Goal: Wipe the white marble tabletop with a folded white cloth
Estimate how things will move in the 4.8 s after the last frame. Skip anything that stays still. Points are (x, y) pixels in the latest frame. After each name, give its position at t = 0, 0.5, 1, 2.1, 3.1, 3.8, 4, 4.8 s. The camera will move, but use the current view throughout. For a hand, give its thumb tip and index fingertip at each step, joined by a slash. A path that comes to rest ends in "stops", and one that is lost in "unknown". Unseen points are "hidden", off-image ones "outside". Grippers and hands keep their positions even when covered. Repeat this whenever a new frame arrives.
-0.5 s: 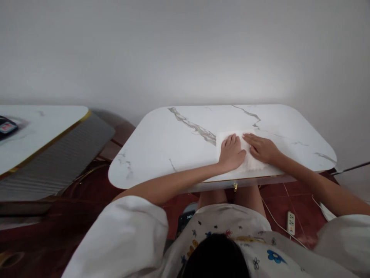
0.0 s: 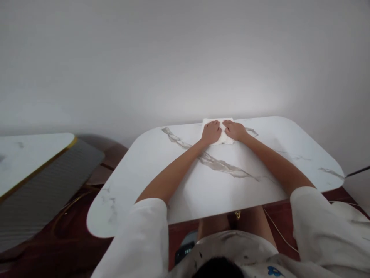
folded white cloth: (220, 131) (236, 132) (242, 175) (241, 124) (268, 180) (254, 133) (251, 128) (276, 166)
left hand: (220, 128)/(222, 126) (236, 129)/(237, 124) (245, 173)/(242, 159) (243, 123)/(242, 120) (272, 178)/(265, 161) (258, 131)/(254, 126) (255, 125)/(252, 120) (279, 163)/(273, 149)
right hand: (227, 128)/(223, 124) (244, 130)/(240, 124) (254, 173)/(246, 160) (249, 123)/(244, 119) (281, 178)/(270, 164) (264, 131)/(256, 125) (261, 125)/(254, 119) (287, 162)/(276, 151)

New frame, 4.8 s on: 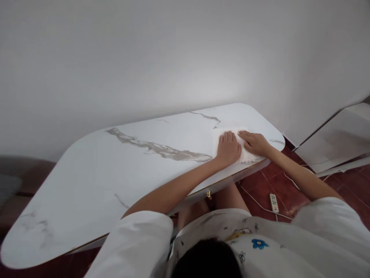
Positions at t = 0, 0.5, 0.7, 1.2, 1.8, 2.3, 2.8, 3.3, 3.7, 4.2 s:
folded white cloth: (238, 147) (252, 137) (241, 125) (239, 110) (262, 141) (223, 168) (219, 142) (214, 154) (157, 149) (101, 186)
left hand: (238, 143)/(233, 133) (255, 134)/(251, 126) (242, 121)/(238, 116) (244, 106)/(242, 106) (266, 140)/(262, 131) (209, 187)/(219, 167) (196, 117)/(198, 123) (201, 145)/(195, 130) (142, 177)/(88, 138) (61, 182)/(41, 169)
right hand: (245, 142)/(237, 134) (261, 134)/(252, 127) (246, 121)/(240, 117) (245, 106)/(241, 104) (267, 134)/(260, 128) (239, 168)/(232, 160) (229, 120)/(230, 123) (228, 146)/(234, 125) (188, 152)/(186, 128) (117, 164)/(120, 158)

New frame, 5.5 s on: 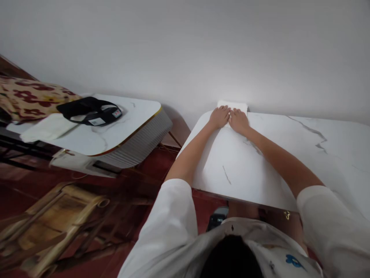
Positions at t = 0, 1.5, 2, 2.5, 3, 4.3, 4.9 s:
folded white cloth: (232, 113) (248, 114) (255, 140) (280, 173) (266, 122) (308, 179) (294, 117)
left hand: (228, 114)/(231, 109) (247, 116)/(246, 113) (255, 147)/(251, 143) (282, 184)/(275, 167) (270, 129)/(265, 126) (310, 185)/(308, 168) (299, 124)/(293, 121)
right hand: (230, 117)/(230, 110) (249, 120)/(247, 113) (258, 150)/(254, 141) (289, 188)/(279, 170) (271, 131)/(265, 124) (322, 194)/(311, 172) (299, 126)/(293, 119)

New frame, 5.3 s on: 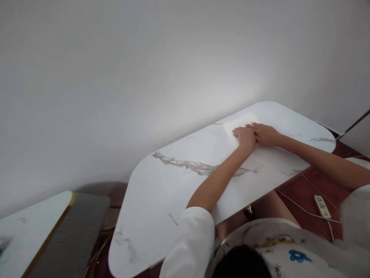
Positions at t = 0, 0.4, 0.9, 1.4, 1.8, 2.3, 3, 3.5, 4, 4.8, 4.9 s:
folded white cloth: (243, 130) (253, 168) (262, 137) (243, 112) (270, 117) (302, 137) (260, 105) (197, 130) (136, 176) (155, 199) (156, 183)
left hand: (247, 133)/(243, 129) (258, 175)/(251, 164) (270, 142)/(263, 135) (250, 114)/(244, 109) (277, 120)/(270, 112) (315, 141)/(300, 127) (266, 107)/(261, 102) (197, 135)/(198, 127) (135, 185)/(138, 171) (156, 201)/(156, 187) (155, 186)/(155, 175)
right hand: (251, 135)/(242, 128) (268, 178)/(252, 166) (273, 144)/(262, 136) (253, 114)/(247, 110) (280, 122)/(270, 115) (319, 141)/(302, 132) (269, 107)/(262, 103) (201, 135)/(197, 128) (134, 185)/(136, 173) (164, 203)/(156, 193) (163, 189)/(156, 178)

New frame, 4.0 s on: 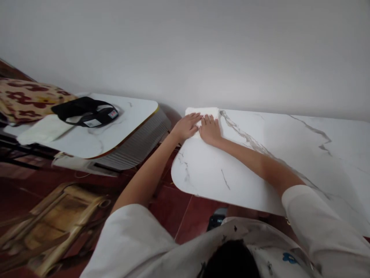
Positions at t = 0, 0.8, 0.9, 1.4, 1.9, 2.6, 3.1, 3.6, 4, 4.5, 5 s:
folded white cloth: (202, 120) (212, 148) (215, 136) (233, 111) (224, 142) (246, 133) (249, 116) (244, 158) (269, 177) (254, 127) (270, 118)
left hand: (198, 127)/(203, 117) (212, 150)/(214, 139) (214, 138)/(216, 130) (231, 113)/(235, 108) (222, 146)/(225, 136) (245, 131)/(248, 127) (249, 113)/(251, 108) (244, 156)/(246, 143) (271, 169)/(270, 153) (256, 122)/(256, 117) (275, 116)/(274, 111)
right hand: (200, 127)/(203, 118) (218, 156)/(213, 143) (219, 144)/(216, 132) (233, 118)/(235, 110) (223, 152)/(224, 138) (249, 135)/(247, 126) (253, 115)/(251, 108) (246, 163)/(246, 147) (274, 176)/(269, 158) (258, 126)/(254, 117) (275, 120)/(273, 112)

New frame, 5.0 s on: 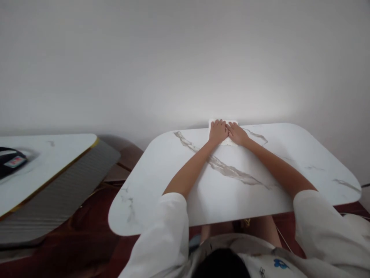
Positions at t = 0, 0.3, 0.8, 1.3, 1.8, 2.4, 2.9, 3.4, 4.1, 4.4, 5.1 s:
folded white cloth: (224, 131) (229, 148) (246, 188) (239, 144) (241, 128) (254, 162) (277, 179) (254, 141) (265, 137) (273, 158) (293, 162)
left hand: (226, 129)/(226, 124) (231, 145)/(230, 136) (248, 184)/(245, 166) (241, 141)/(239, 134) (245, 125)/(243, 121) (257, 159)/(254, 146) (278, 175)/(273, 158) (256, 137)/(253, 129) (270, 133)/(265, 125) (278, 155)/(272, 144) (303, 162)/(292, 147)
right hand: (229, 132)/(226, 125) (234, 150)/(231, 139) (253, 188)/(244, 171) (244, 144)/(239, 136) (246, 128)/(242, 122) (260, 164)/(253, 151) (283, 178)/(273, 162) (258, 140)/(252, 132) (270, 136)/(265, 128) (279, 157)/(271, 145) (302, 158)/(291, 148)

